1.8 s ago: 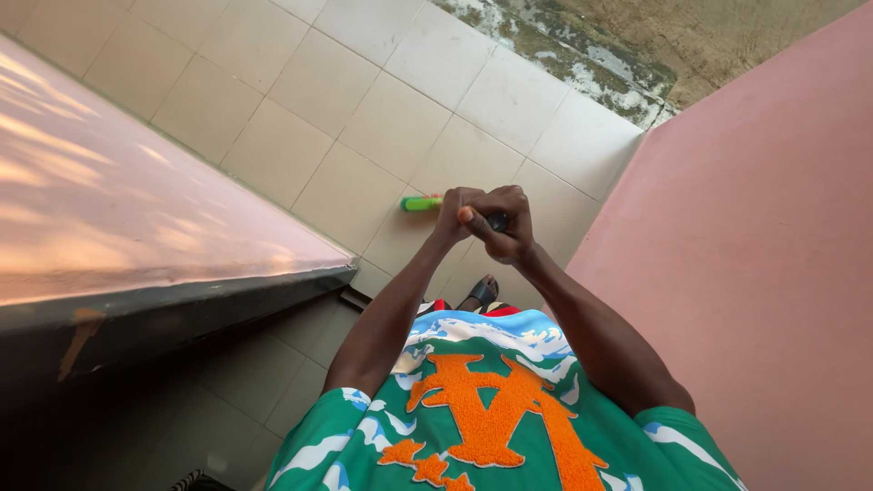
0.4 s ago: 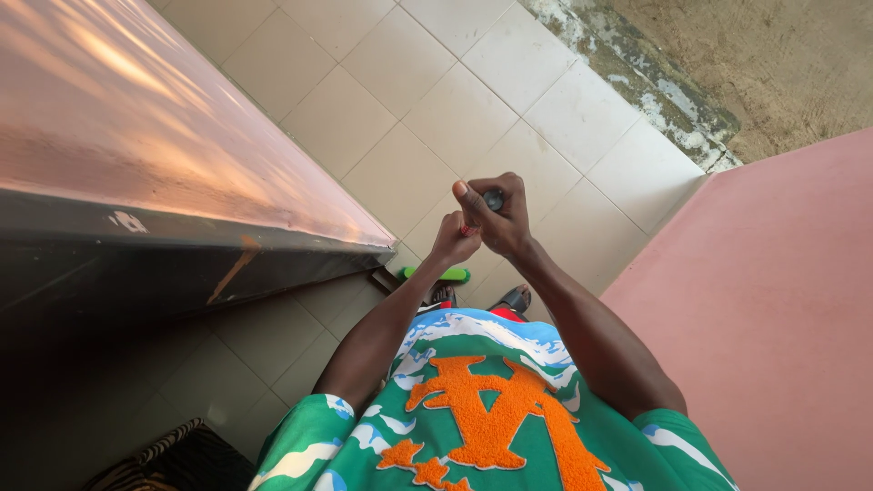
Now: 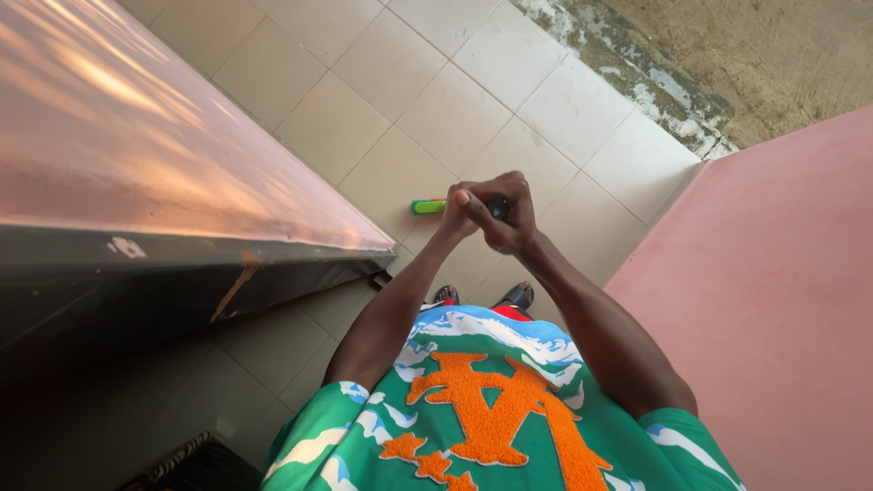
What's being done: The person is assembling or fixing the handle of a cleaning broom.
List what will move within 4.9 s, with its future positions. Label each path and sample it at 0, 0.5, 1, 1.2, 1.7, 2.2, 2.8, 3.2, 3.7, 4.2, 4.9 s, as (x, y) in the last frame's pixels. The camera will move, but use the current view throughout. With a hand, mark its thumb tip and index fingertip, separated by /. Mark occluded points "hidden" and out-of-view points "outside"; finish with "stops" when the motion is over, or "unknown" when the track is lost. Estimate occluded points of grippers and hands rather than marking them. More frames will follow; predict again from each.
broom with green head and red handle: (457, 207) (510, 223) (580, 152) (591, 158) (588, 133) (588, 194) (671, 219) (698, 233) (735, 285) (775, 305) (796, 275)
left hand: (498, 204)/(488, 201) (532, 222)/(531, 227) (606, 168)/(599, 172) (599, 174)/(598, 174) (598, 171)/(588, 166) (591, 221)/(592, 218) (661, 246)/(660, 246) (693, 258)/(688, 255) (713, 302)/(706, 295) (745, 318)/(746, 320) (780, 291)/(756, 285)
right hand: (463, 197)/(464, 216) (549, 154)/(555, 198) (643, 119)/(624, 146) (675, 92)/(664, 143) (632, 105)/(616, 126) (677, 138)/(649, 177) (771, 201)/(733, 223) (783, 236)/(760, 258) (871, 276)/(835, 294) outside outside/(867, 316)

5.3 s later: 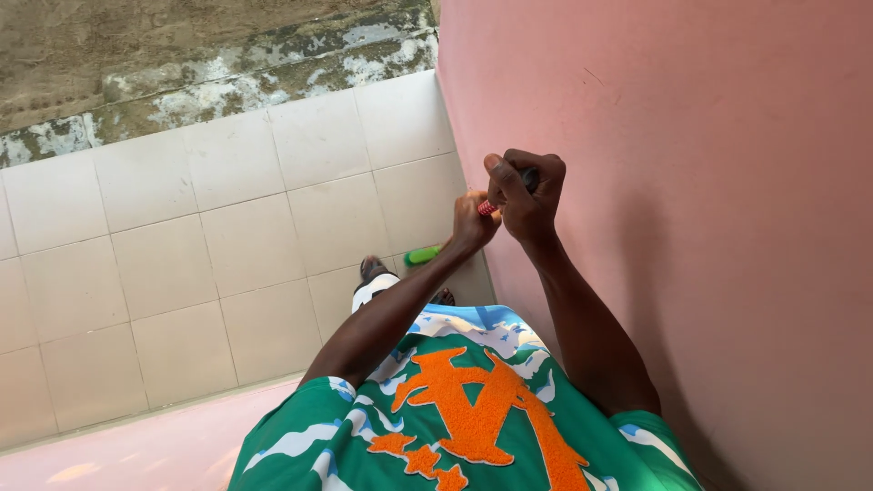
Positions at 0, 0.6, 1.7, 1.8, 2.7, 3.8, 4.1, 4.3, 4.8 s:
broom with green head and red handle: (471, 221) (432, 133) (440, 105) (434, 95) outside outside outside outside outside
left hand: (498, 207)/(500, 204) (471, 139)/(468, 141) (474, 113)/(463, 121) (468, 106)/(457, 113) outside outside outside outside outside
right hand: (492, 156)/(506, 196) (440, 61)/(453, 99) outside/(460, 37) outside/(454, 29) outside outside outside outside outside

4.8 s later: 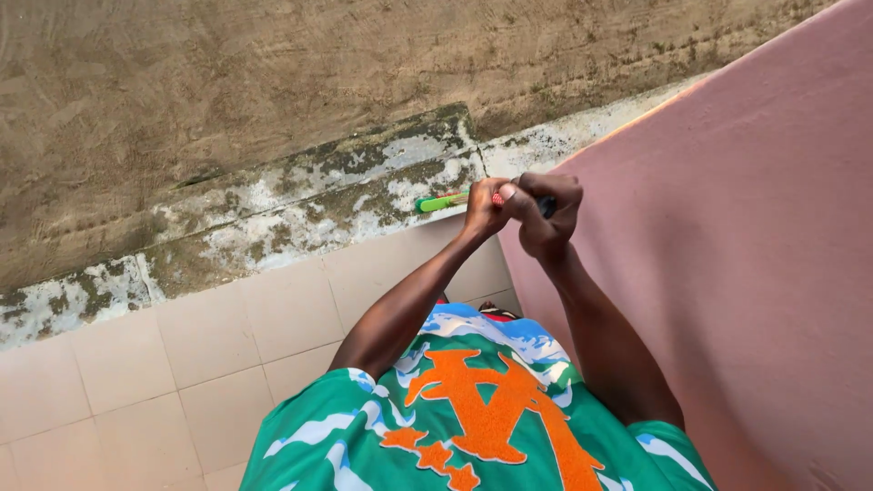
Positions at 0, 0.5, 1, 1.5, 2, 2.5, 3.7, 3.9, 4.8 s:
broom with green head and red handle: (482, 203) (487, 237) (463, 318) (413, 346) (395, 382) (353, 349) (388, 449) (410, 463) outside
left hand: (517, 196)/(513, 198) (517, 218)/(508, 218) (485, 272)/(478, 277) (442, 296)/(435, 296) (422, 321)/(418, 325) (372, 282)/(365, 291) (374, 374)/(385, 383) (392, 393)/(399, 397) (394, 435)/(407, 440)
right hand: (509, 190)/(522, 212) (521, 231)/(518, 244) (463, 306)/(488, 322) (412, 369)/(438, 372) (365, 397)/(398, 403) (315, 383)/(339, 378) outside outside outside

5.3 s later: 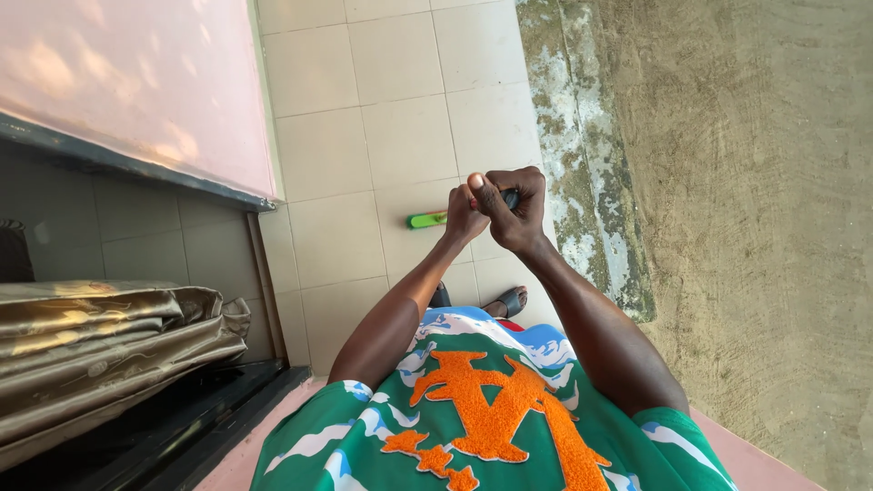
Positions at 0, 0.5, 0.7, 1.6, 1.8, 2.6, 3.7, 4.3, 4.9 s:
broom with green head and red handle: (462, 213) (510, 202) (546, 176) (645, 113) (647, 105) (659, 30) (621, 62) (523, 98) (465, 120)
left hand: (498, 198)/(485, 203) (538, 193)/(525, 195) (571, 181)/(560, 180) (646, 125)/(624, 136) (656, 122)/(638, 122) (666, 54)/(653, 53) (601, 64)/(596, 75) (538, 90)/(527, 98) (486, 111)/(478, 123)
right hand: (474, 177)/(481, 212) (529, 153)/(535, 189) (577, 152)/(583, 180) (715, 94)/(713, 121) (720, 60)/(717, 93) outside outside (548, 28)/(559, 57) (477, 42)/(493, 74)

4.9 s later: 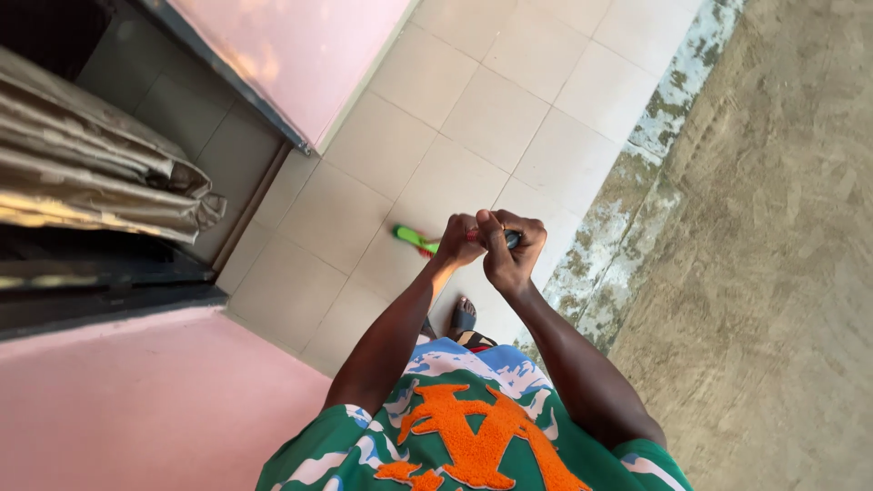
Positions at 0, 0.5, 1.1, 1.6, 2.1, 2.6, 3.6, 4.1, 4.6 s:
broom with green head and red handle: (457, 240) (401, 240) (319, 172) (295, 172) (294, 107) (292, 78) (265, 36) (260, 26) (245, 17)
left hand: (493, 237)/(480, 240) (437, 220)/(426, 232) (388, 181)/(371, 187) (363, 183)/(346, 187) (365, 124)/(357, 131) (353, 99)/(341, 106) (326, 83)/(314, 81) outside (326, 43)/(328, 32)
right hand: (485, 209)/(482, 240) (397, 178)/(411, 213) (277, 116)/(289, 154) (246, 105)/(258, 143) (257, 31)/(268, 70) outside/(270, 11) outside outside outside

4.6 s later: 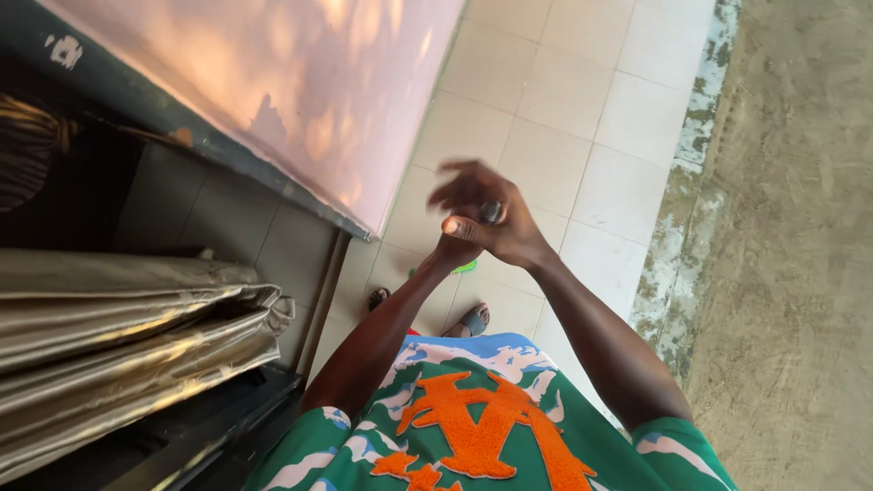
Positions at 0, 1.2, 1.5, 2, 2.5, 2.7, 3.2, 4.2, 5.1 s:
broom with green head and red handle: (462, 245) (378, 201) (374, 218) (408, 162) (445, 134) (458, 124) (464, 126) (436, 120) (485, 101)
left hand: (496, 220)/(496, 210) (429, 212)/(423, 211) (413, 228)/(409, 224) (447, 176)/(441, 175) (469, 160)/(454, 160) (482, 154)/(472, 153) (489, 151)/(477, 152) (458, 144)/(455, 149) (504, 130)/(499, 134)
right hand: (445, 225)/(440, 172) (345, 152)/(362, 191) (357, 150)/(363, 191) (386, 103)/(401, 135) (445, 82)/(461, 117) (462, 66)/(469, 104) (470, 68)/(472, 96) (444, 25)/(453, 70) (503, 29)/(504, 69)

